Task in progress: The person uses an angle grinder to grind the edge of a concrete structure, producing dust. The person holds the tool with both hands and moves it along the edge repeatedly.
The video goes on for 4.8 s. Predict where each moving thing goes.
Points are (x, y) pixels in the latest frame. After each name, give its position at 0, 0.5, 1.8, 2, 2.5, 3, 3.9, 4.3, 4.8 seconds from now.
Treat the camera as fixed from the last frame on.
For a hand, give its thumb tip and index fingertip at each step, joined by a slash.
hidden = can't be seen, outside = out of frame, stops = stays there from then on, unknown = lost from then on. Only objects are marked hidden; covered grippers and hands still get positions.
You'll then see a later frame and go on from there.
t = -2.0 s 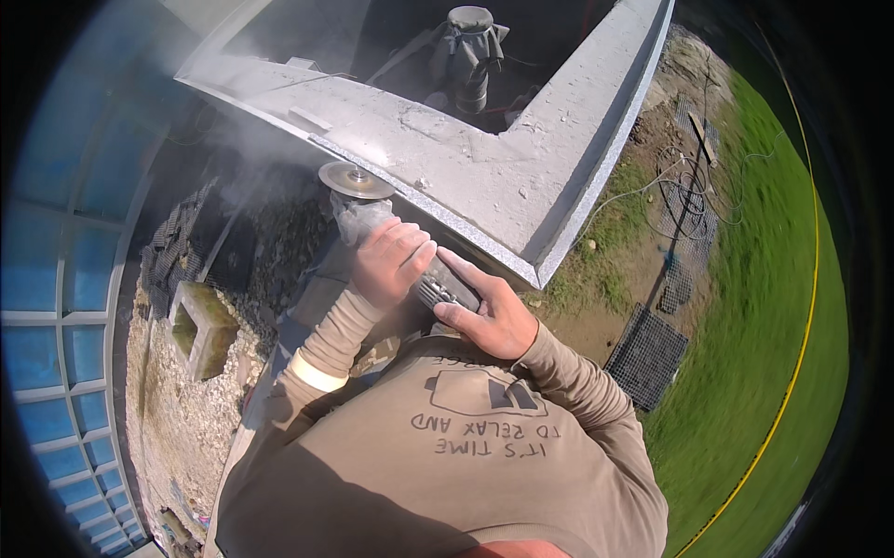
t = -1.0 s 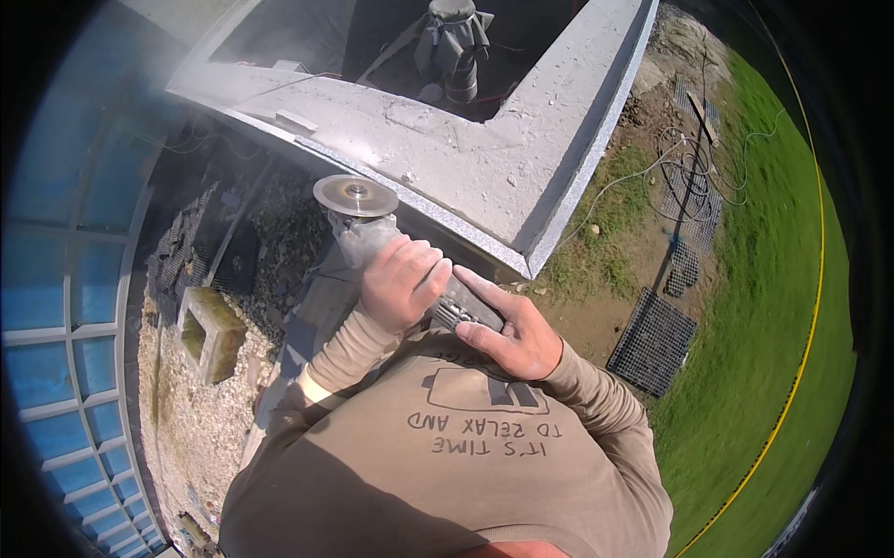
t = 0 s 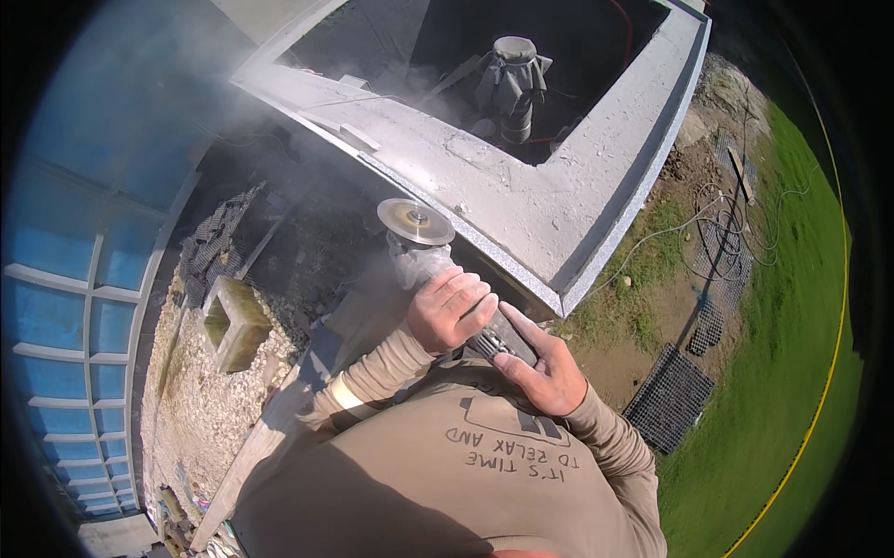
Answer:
gray angle grinder: (447, 286) (439, 267) (442, 278) (436, 269) (442, 282) (445, 287) (448, 296) (443, 281) (442, 278)
left hand: (483, 312)/(490, 297) (472, 286)/(479, 273) (474, 296)/(483, 282) (467, 283)/(476, 272) (477, 300)/(485, 288) (480, 305)/(490, 292) (472, 312)/(480, 300) (467, 297)/(474, 283) (468, 292)/(477, 277)
right hand: (498, 361)/(503, 307) (484, 327)/(487, 280) (491, 341)/(497, 295) (482, 328)/(485, 288) (494, 345)/(491, 295) (500, 353)/(495, 303) (493, 358)/(493, 300) (485, 338)/(483, 288) (490, 337)/(486, 286)

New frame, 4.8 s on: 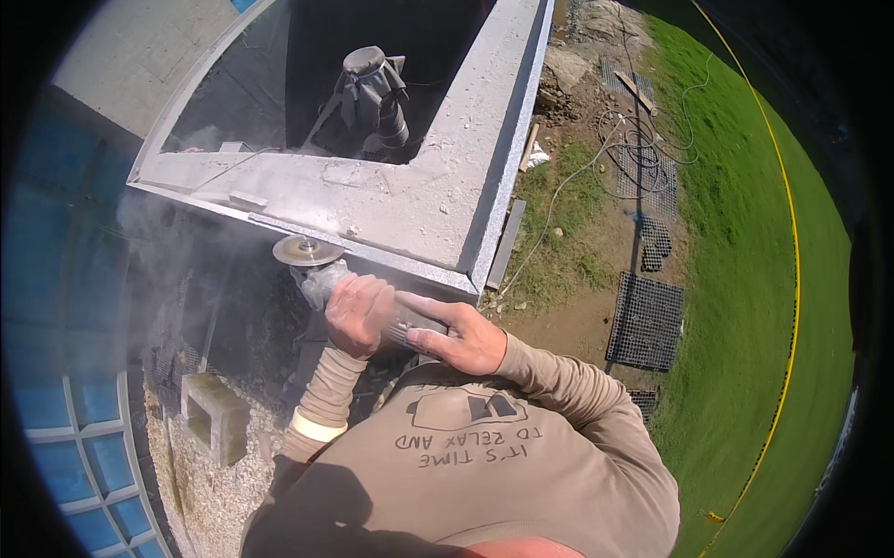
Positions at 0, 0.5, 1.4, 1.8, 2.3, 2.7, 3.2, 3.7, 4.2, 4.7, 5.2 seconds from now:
gray angle grinder: (355, 301) (368, 316) (372, 321) (377, 320) (356, 301) (367, 315) (371, 316) (359, 302) (375, 319) (373, 315) (365, 303)
left hand: (387, 306)/(389, 288) (410, 318)/(412, 304) (407, 322)/(409, 304) (416, 325)/(420, 307) (388, 303)/(391, 288) (404, 317)/(409, 302) (407, 318)/(413, 301) (390, 300)/(394, 286) (412, 326)/(418, 309) (409, 322)/(416, 307) (395, 306)/(400, 291)
right hand: (416, 339)/(397, 294) (440, 354)/(421, 308) (439, 355)/(421, 312) (452, 358)/(432, 316) (417, 333)/(401, 291) (438, 354)/(420, 313) (442, 354)/(424, 313) (417, 337)/(403, 296) (444, 362)/(428, 316) (443, 360)/(427, 313) (423, 341)/(409, 298)

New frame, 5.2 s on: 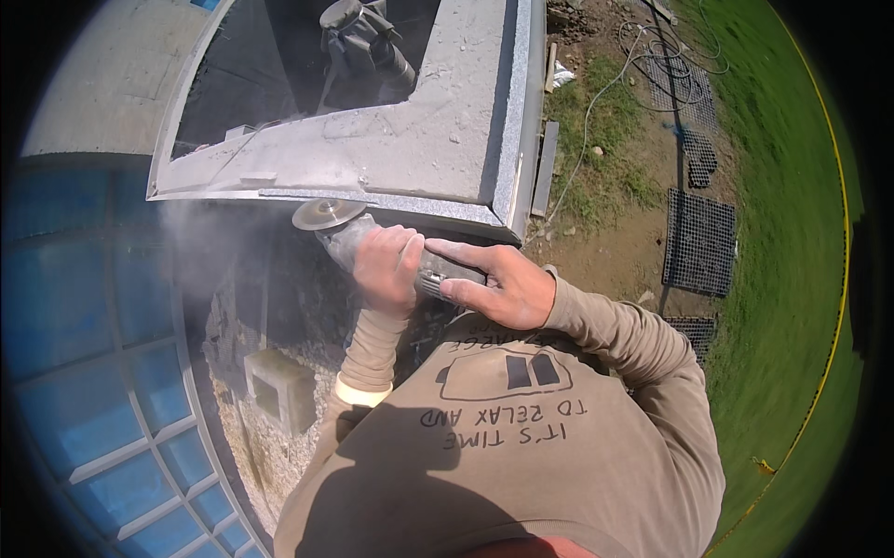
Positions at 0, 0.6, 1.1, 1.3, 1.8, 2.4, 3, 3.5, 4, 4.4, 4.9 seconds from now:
gray angle grinder: (383, 255) (407, 275) (385, 256) (388, 259) (411, 276) (389, 254) (415, 275) (393, 258) (410, 271) (421, 278) (400, 259)
left hand: (419, 252)/(420, 236) (449, 275)/(452, 257) (421, 251)/(423, 235) (425, 256)/(429, 239) (455, 276)/(456, 257) (426, 251)/(427, 233) (457, 275)/(463, 257) (431, 254)/(435, 236) (453, 271)/(456, 253) (466, 278)/(468, 259) (436, 256)/(440, 239)
right hand: (449, 287)/(430, 241) (489, 318)/(467, 265) (450, 287)/(433, 237) (450, 291)/(430, 237) (495, 316)/(470, 261) (457, 286)/(439, 241) (500, 314)/(477, 264) (464, 289)/(444, 240) (493, 309)/(471, 258) (508, 317)/(487, 267) (471, 291)/(451, 246)

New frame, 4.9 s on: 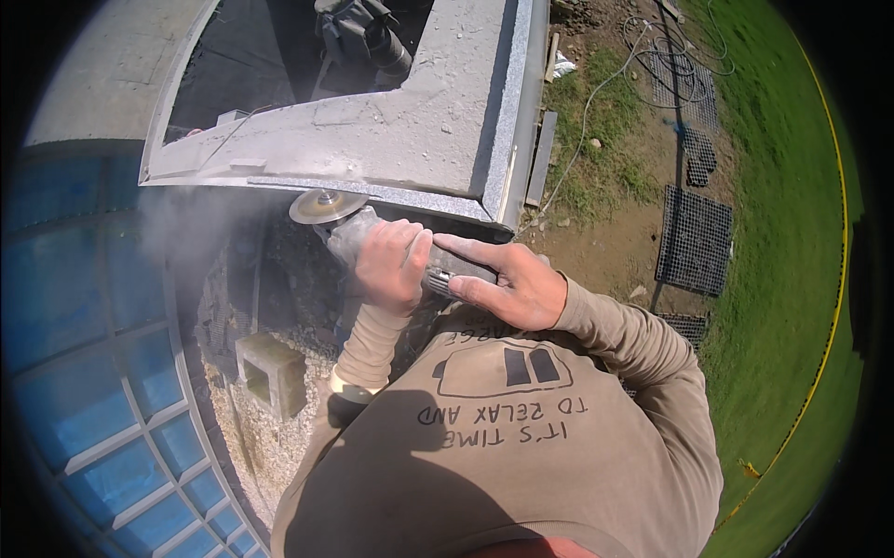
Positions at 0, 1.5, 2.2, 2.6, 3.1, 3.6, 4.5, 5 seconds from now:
gray angle grinder: (387, 251) (392, 251) (417, 273) (396, 253) (424, 276) (417, 270) (434, 282) (407, 260)
left hand: (424, 249)/(428, 232) (430, 248)/(435, 231) (463, 272)/(467, 255) (435, 250)/(437, 232) (472, 276)/(475, 258) (461, 269)/(465, 252) (481, 280)/(485, 263) (449, 257)/(453, 239)
right hand: (457, 287)/(439, 239) (465, 286)/(450, 238) (505, 315)/(482, 260) (467, 287)/(451, 237) (515, 319)/(493, 268) (502, 309)/(482, 258) (526, 324)/(504, 266) (486, 296)/(469, 247)

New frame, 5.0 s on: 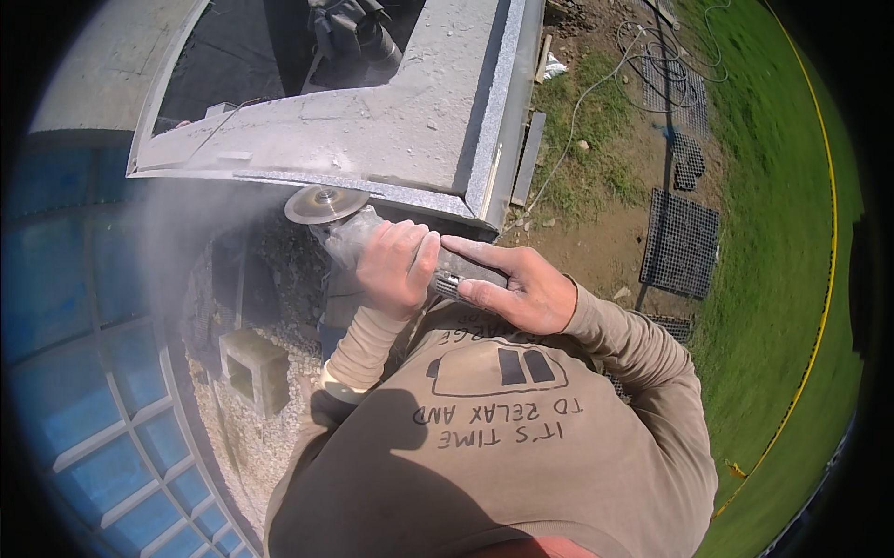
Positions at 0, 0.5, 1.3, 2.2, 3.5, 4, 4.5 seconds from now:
gray angle grinder: (388, 254) (407, 268) (393, 255) (413, 271) (389, 249) (246, 309) (230, 315)
left hand: (430, 252)/(434, 233) (454, 269)/(459, 252) (435, 253)/(440, 235) (461, 271)/(466, 254) (430, 249)/(433, 232) (270, 290)/(260, 293) (258, 303)/(241, 300)
right hand: (466, 291)/(451, 242) (495, 309)/(476, 259) (473, 292)/(455, 243) (504, 313)/(481, 258) (471, 297)/(449, 239) (303, 335)/(299, 300) (255, 339)/(268, 336)

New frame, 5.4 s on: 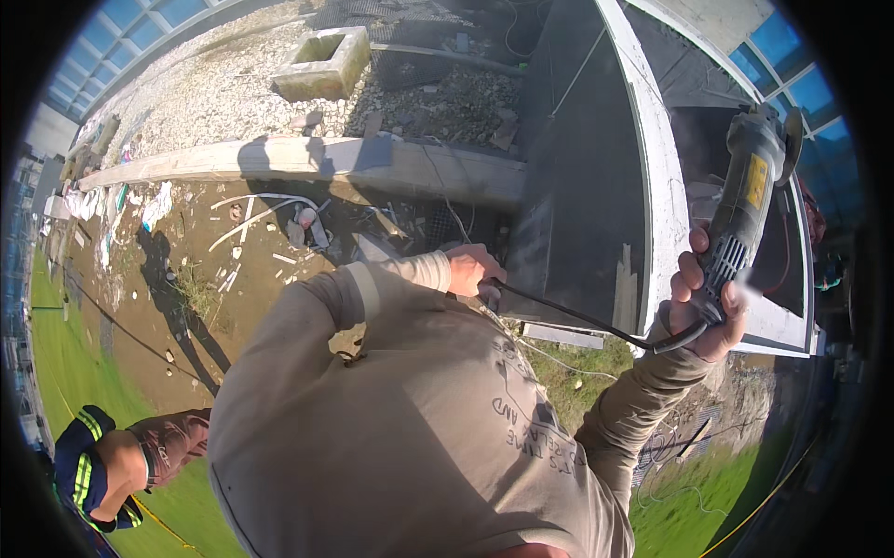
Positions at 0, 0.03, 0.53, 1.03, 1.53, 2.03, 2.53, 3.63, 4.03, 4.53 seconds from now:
gray angle grinder: (745, 202) (758, 216) (788, 358) (795, 339) (766, 300) (714, 355) (666, 344) (606, 283) stops
black power cord: (566, 310) (565, 303) (536, 191) (505, 164) (409, 346) (515, 401) (583, 425) hidden hidden hidden
left hand: (491, 286)/(499, 276) (482, 271)/(486, 262) (429, 33)/(431, 42) (493, 22)/(481, 12) (318, 263)/(291, 279) (380, 281)/(380, 262) (611, 354)/(631, 357) (599, 319)/(614, 323) (596, 315)/(616, 323) (593, 313)/(613, 319)
right hand: (728, 288)/(707, 224) (741, 302)/(727, 237) (735, 418)/(757, 355) (744, 368)/(766, 312) (733, 358)/(734, 300) (676, 417)/(675, 364) (623, 423)/(619, 374) (580, 375)/(618, 324) (583, 371)/(625, 324) (578, 370)/(610, 322)

